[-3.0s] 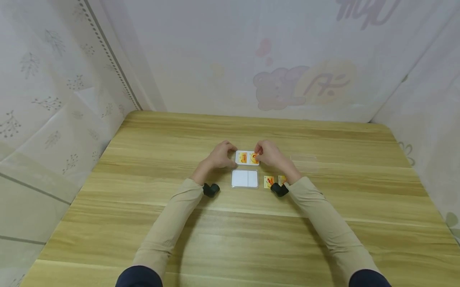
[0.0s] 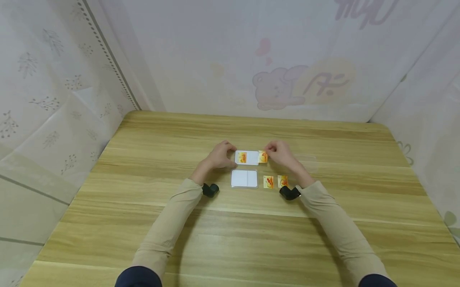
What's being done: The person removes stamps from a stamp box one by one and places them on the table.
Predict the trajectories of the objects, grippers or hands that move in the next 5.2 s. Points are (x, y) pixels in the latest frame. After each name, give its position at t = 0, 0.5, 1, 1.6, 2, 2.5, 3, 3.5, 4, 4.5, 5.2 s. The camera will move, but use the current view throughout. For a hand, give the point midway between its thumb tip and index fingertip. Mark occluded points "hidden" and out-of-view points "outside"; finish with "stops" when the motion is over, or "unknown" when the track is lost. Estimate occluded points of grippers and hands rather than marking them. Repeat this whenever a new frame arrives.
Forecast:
yellow and orange stamp: (263, 157) (267, 157) (273, 157) (278, 157) (280, 159) stops
right hand: (261, 152) (266, 152) (271, 152) (276, 153) (278, 154) (280, 155) (280, 156) (279, 155) (271, 153) (263, 151) (254, 152)

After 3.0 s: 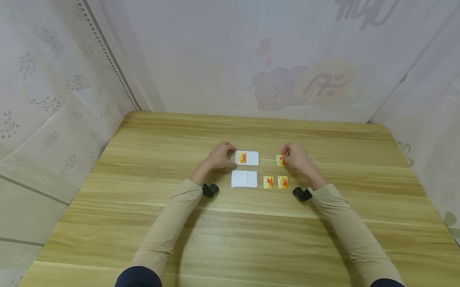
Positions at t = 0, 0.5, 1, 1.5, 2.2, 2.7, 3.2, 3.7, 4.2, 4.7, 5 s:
right hand: (280, 157) (279, 155) (271, 153) (263, 152) (254, 153) (248, 154) (243, 155) stops

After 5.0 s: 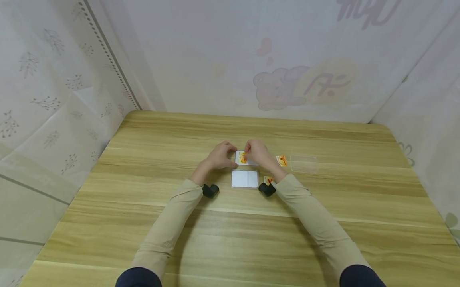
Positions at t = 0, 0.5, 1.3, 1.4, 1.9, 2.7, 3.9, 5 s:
yellow and orange stamp: (243, 158) (243, 158) (242, 159) (242, 159) (246, 158) (252, 158) (263, 159) (270, 160)
right hand: (239, 155) (241, 155) (240, 156) (241, 156) (244, 153) (249, 153) (261, 153) (267, 155)

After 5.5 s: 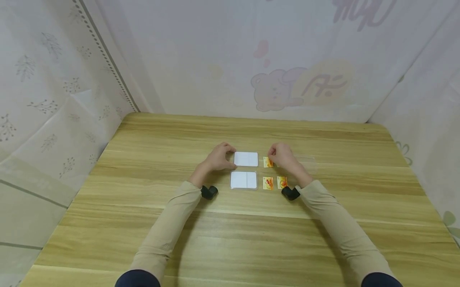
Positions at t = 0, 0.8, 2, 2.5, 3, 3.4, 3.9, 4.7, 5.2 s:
left hand: (230, 159) (231, 155) (254, 148) (266, 150) (278, 153) (285, 155) (289, 159) stops
right hand: (265, 157) (266, 153) (284, 151) (293, 152) (301, 154) (305, 158) (306, 161) stops

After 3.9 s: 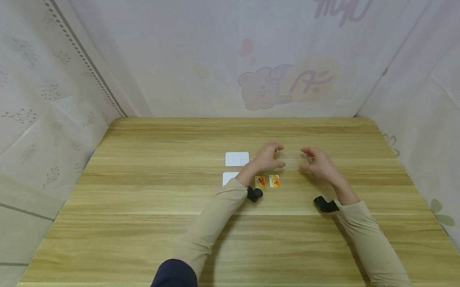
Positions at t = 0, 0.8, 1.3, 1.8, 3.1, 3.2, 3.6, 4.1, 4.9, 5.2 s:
clear plastic box lid: (292, 162) (292, 162) (293, 161) (293, 161) (287, 152) (286, 153) (281, 152) (272, 152) (259, 152) (253, 153)
left hand: (280, 156) (282, 160) (279, 160) (280, 159) (273, 150) (271, 150) (266, 150) (257, 150) (243, 150) (237, 151)
right hand: (297, 158) (298, 161) (298, 160) (298, 161) (293, 154) (292, 154) (288, 153) (279, 153) (264, 152) (258, 152)

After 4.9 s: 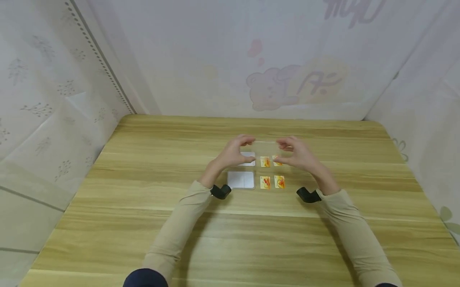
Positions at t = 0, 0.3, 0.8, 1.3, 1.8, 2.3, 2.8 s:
clear plastic box lid: (266, 151) (260, 152) (251, 152) (245, 154) (243, 156) (242, 158) hidden
left hand: (249, 149) (244, 150) (235, 151) (229, 152) (227, 155) (228, 157) unknown
right hand: (270, 152) (264, 152) (256, 152) (249, 154) (245, 156) (245, 158) unknown

